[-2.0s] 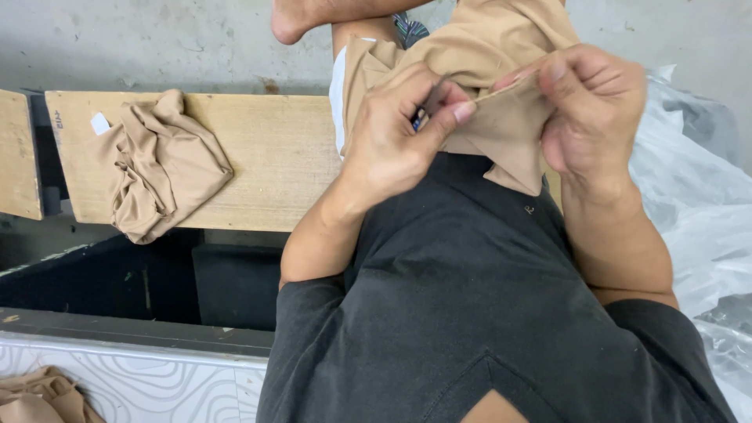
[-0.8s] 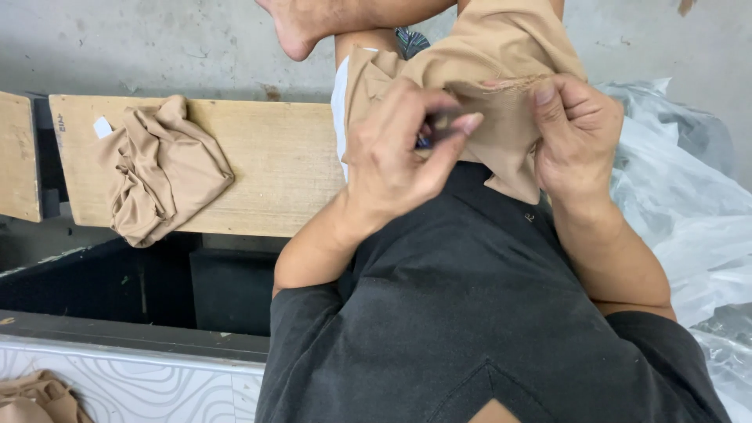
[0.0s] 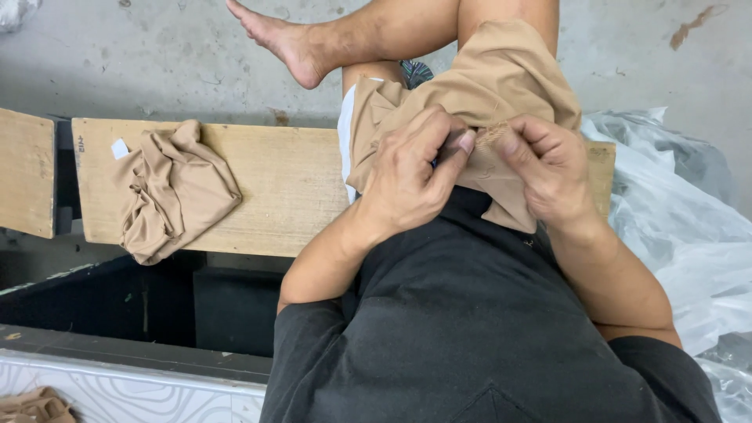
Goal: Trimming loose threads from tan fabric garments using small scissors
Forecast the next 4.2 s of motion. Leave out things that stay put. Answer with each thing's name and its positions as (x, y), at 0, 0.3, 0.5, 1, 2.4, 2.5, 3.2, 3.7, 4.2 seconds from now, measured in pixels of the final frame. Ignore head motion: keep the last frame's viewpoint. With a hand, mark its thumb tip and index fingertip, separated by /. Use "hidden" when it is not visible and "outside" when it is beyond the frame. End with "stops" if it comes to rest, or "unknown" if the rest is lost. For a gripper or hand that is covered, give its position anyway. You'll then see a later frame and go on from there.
tan fabric garment: (476, 106) (485, 106) (469, 107) (460, 117) (460, 113) (465, 115) (449, 142) (471, 140) (458, 115)
small blue-handled thread scissors: (444, 150) (444, 154) (454, 175) hidden (462, 154) (467, 163) (463, 212) (460, 248) hidden
left hand: (471, 140)/(467, 141) (471, 140)/(467, 142) (493, 166)/(485, 169) (468, 167)/(460, 172) (454, 142)/(463, 130) (457, 163)/(466, 145) (444, 229)/(446, 202) (463, 230)/(480, 236) (482, 172)/(481, 118)
right hand: (503, 131)/(492, 142) (486, 154)/(488, 155) (489, 159)/(486, 159) (508, 150)/(508, 162) (484, 118)/(485, 127) (485, 126)/(486, 135) (548, 118)/(547, 131) (509, 188)/(501, 195) (524, 103)/(509, 110)

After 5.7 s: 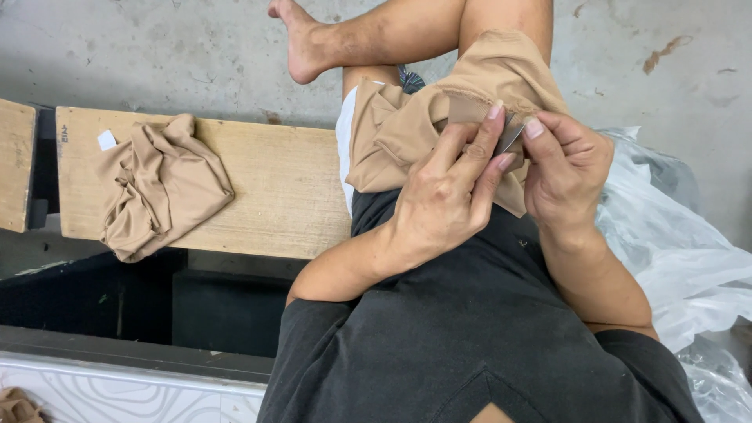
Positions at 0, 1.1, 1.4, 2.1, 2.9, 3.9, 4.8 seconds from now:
tan fabric garment: (458, 108) (452, 110) (448, 107) (464, 120) (481, 126) (497, 105) (460, 105)
small blue-handled thread scissors: (505, 140) (502, 132) (498, 132) (416, 91) (357, 88) (480, 130) (486, 148)
left hand: (505, 157)/(496, 108) (504, 149)/(491, 103) (504, 147)/(488, 100) (434, 83)/(422, 98) (372, 72)/(367, 106) (511, 122)/(502, 126) (509, 139)/(502, 132)
right hand: (531, 119)/(516, 132) (528, 123)/(515, 122) (520, 121)/(511, 153) (537, 114)/(524, 122) (622, 93)/(608, 100) (533, 121)/(526, 138) (526, 126)/(521, 136)

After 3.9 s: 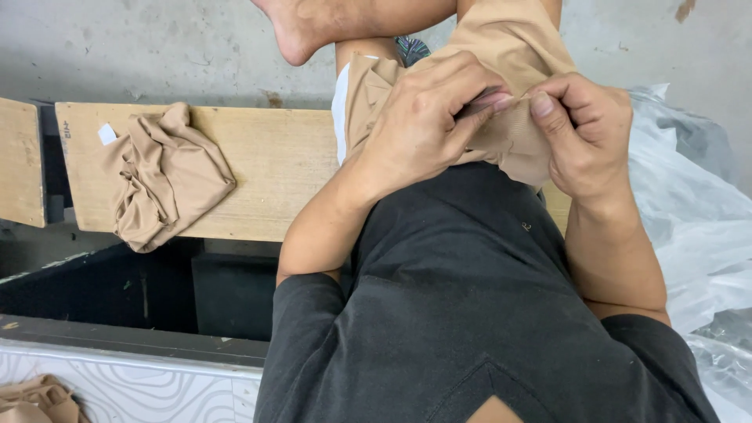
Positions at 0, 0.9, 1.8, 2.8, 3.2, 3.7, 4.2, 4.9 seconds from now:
tan fabric garment: (493, 76) (453, 78) (496, 111) (462, 78) (465, 78) (457, 80) (453, 79) (479, 52)
small blue-handled thread scissors: (472, 108) (481, 127) (472, 82) (512, 109) (527, 118) (522, 121) (514, 125) (481, 101)
left hand: (507, 98)/(497, 103) (506, 117)/(498, 109) (503, 80)/(489, 94) (530, 136)/(532, 69) (529, 136)/(520, 75) (522, 145)/(516, 84) (517, 145)/(514, 85) (520, 91)/(497, 103)
right hand: (537, 92)/(530, 110) (529, 98)/(525, 108) (548, 67)/(527, 76) (549, 59)/(549, 65) (554, 75)/(553, 81) (549, 88)/(545, 101) (542, 95)/(534, 110) (541, 91)/(541, 101)

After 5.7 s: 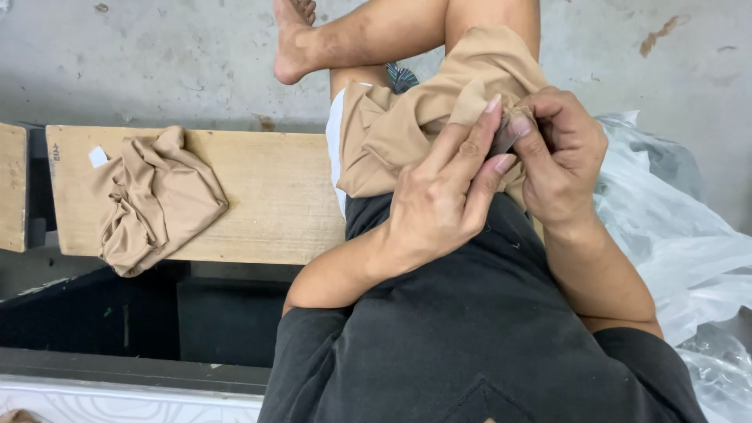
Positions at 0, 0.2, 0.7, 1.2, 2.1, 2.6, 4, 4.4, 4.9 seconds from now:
small blue-handled thread scissors: (501, 139) (503, 141) (500, 153) (485, 141) (492, 159) (492, 154) (498, 136) (496, 139) (494, 149)
left hand: (504, 157)/(496, 104) (504, 159)/(500, 106) (500, 168)/(498, 117) (488, 155)/(494, 111) (496, 173)/(490, 123) (496, 169)/(495, 128) (504, 155)/(494, 98) (500, 158)/(491, 101) (501, 165)/(492, 109)
right hand: (519, 116)/(519, 121) (522, 119)/(519, 124) (521, 126)/(520, 133) (523, 127)/(517, 131) (516, 130)/(516, 135) (496, 163)/(506, 142) (519, 104)/(520, 108) (519, 112)/(516, 110) (515, 122)/(514, 123)

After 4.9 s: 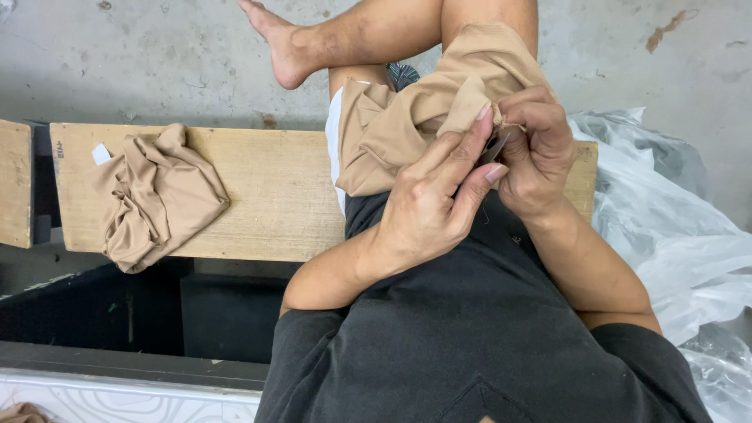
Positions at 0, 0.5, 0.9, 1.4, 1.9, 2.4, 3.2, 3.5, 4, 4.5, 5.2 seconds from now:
tan fabric garment: (435, 103) (466, 107) (469, 114) (476, 91) (438, 103) (435, 103) (468, 111) (476, 113) (481, 129) (494, 145) (497, 150)
small blue-handled thread scissors: (490, 150) (419, 119) (434, 115) (463, 123) (492, 130) (486, 133) (409, 128) (406, 112) (420, 106) (457, 106) (478, 137)
left hand: (498, 167)/(487, 111) (451, 107)/(450, 78) (460, 98)/(449, 107) (474, 154)/(469, 88) (498, 153)/(482, 99) (491, 156)/(474, 103) (454, 113)/(445, 70) (444, 83)/(440, 89) (471, 94)/(485, 44) (508, 109)/(485, 117) (503, 148)/(471, 142)
right hand: (512, 124)/(511, 124) (515, 106)/(514, 109) (520, 94)/(518, 95) (514, 86)/(518, 90) (515, 105)/(508, 106) (507, 110)/(502, 110) (507, 98)/(501, 99) (570, 68)/(561, 70) (560, 79)/(548, 83) (531, 105)/(535, 65) (573, 97)/(596, 84)

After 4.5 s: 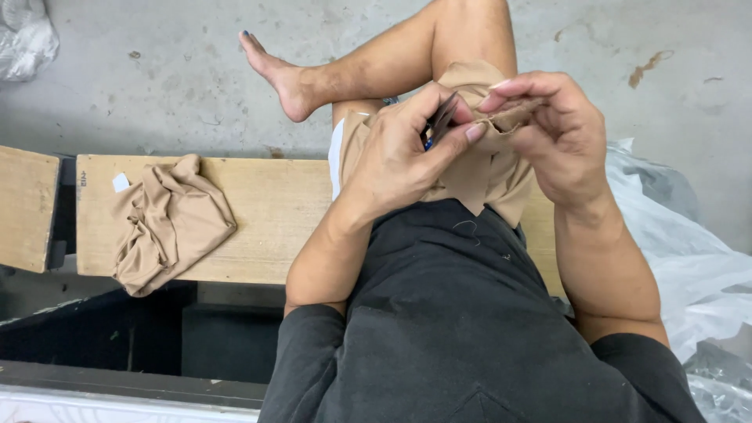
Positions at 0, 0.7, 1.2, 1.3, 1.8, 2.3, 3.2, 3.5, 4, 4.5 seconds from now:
tan fabric garment: (472, 159) (477, 164) (479, 154) (488, 155) (491, 148) (476, 144) (445, 153) (445, 155) (484, 158) (490, 163)
small blue-handled thread scissors: (437, 123) (458, 150) (460, 88) (477, 97) (514, 92) (487, 77) (433, 46) (436, 49) (474, 77) (450, 107)
left hand: (479, 125)/(461, 132) (480, 160)/(451, 154) (497, 106)/(487, 101) (514, 114)/(510, 96) (511, 99)/(536, 82) (498, 80)/(512, 78) (481, 50)/(475, 34) (491, 48)/(486, 31) (526, 82)/(484, 89) (495, 97)/(480, 112)
right hand: (504, 125)/(505, 92) (541, 118)/(558, 107) outside outside outside (565, 43)/(578, 35) (468, 133)/(470, 108) (464, 123)/(471, 126) (550, 69)/(556, 64) (592, 98)/(572, 101)

